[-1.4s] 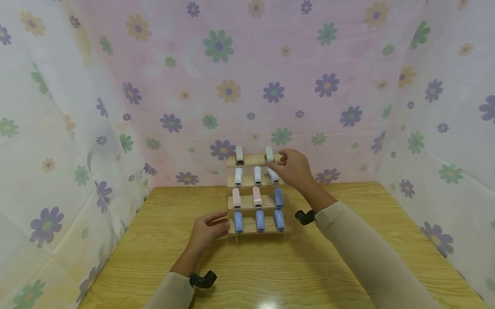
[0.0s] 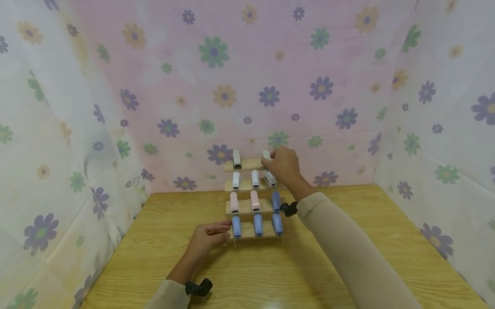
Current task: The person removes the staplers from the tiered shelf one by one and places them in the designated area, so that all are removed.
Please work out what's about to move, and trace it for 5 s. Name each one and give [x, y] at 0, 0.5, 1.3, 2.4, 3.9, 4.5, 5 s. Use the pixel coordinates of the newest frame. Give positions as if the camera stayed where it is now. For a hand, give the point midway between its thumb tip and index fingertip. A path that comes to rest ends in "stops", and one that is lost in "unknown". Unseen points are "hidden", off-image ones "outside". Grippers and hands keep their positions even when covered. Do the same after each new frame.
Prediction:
pale gray-green mini stapler: [267, 157] [272, 159] [293, 168] [305, 200] [301, 213] stops
right hand: [274, 162] [276, 161] [297, 171] [311, 202] [307, 218] [309, 214] [307, 199]

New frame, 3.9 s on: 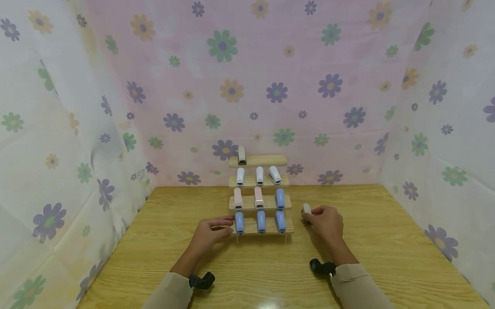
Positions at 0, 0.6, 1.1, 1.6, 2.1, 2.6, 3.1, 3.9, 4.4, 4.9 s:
right hand: [311, 216] [313, 212] [311, 197] [303, 174] [290, 166] [276, 160] [263, 159] [249, 157] [243, 164] [244, 163]

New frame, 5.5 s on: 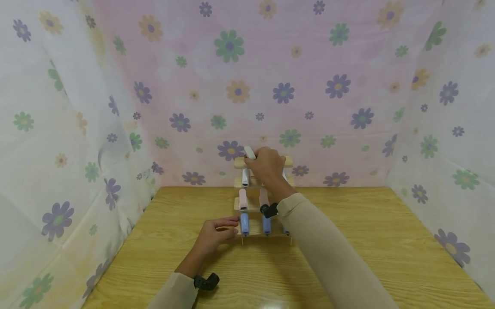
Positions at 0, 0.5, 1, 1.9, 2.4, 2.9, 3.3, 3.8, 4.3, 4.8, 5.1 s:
pale gray-green mini stapler: [250, 154] [257, 153] [269, 159] [295, 180] [304, 188] [316, 195] [323, 200] [328, 208] [328, 213] stops
right hand: [252, 162] [259, 159] [270, 164] [297, 186] [306, 194] [319, 200] [327, 205] [332, 214] [331, 219] [332, 224] [333, 225]

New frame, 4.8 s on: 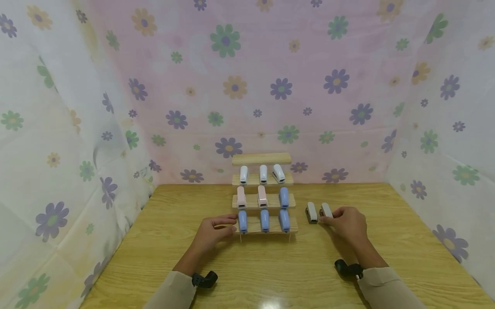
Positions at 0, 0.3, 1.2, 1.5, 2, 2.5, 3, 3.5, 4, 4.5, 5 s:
right hand: [331, 221] [331, 222] [331, 217] [331, 212] [327, 203] [320, 189] [309, 181] [295, 175] [284, 175] [283, 178] [287, 179]

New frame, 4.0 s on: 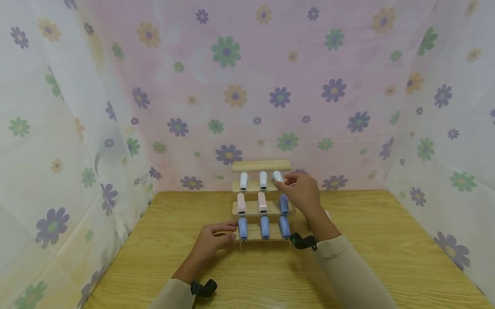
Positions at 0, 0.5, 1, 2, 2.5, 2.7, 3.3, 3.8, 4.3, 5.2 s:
white mini stapler: [278, 179] [278, 178] [281, 180] [312, 192] [322, 199] [327, 201] [339, 210] [341, 216] stops
right hand: [284, 181] [283, 184] [287, 185] [319, 197] [329, 203] [334, 206] [345, 215] [348, 222] [348, 226] [348, 228]

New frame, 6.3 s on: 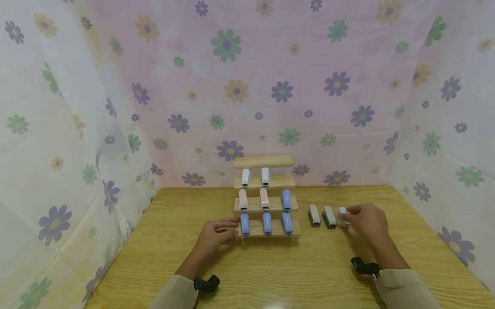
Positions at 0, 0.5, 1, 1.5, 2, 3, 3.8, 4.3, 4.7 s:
white mini stapler: [265, 176] [265, 176] [265, 176] [265, 176] [265, 176] [264, 175] [263, 175] [268, 174] [276, 177]
right hand: [347, 214] [330, 197] [312, 186] [290, 178] [275, 174] [267, 176] [269, 179] [274, 178] [283, 180]

